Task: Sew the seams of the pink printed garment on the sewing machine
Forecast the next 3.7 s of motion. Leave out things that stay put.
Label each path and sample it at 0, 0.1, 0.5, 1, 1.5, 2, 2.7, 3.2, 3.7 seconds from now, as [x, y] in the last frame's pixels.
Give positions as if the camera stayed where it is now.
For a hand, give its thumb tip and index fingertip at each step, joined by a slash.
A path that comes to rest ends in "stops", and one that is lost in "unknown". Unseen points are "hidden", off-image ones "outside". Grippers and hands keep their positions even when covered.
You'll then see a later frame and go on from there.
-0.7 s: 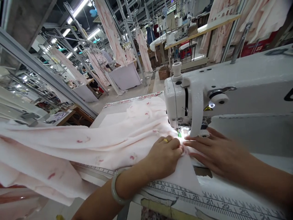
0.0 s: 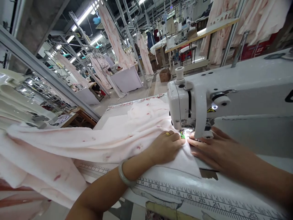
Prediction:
left hand: [178, 144]/[183, 145] [178, 145]/[184, 144] [166, 147]/[175, 146] [180, 153]/[178, 152] [184, 148]/[183, 149] [184, 152]/[186, 153] [183, 151]/[183, 153] [184, 153]/[184, 154] [179, 148]/[183, 144]
right hand: [196, 148]/[185, 144] [197, 154]/[186, 150] [195, 183]/[182, 178] [196, 182]/[182, 171] [196, 167]/[182, 160] [192, 166]/[187, 164] [194, 161]/[192, 164] [197, 155]/[190, 156] [194, 155]/[184, 146]

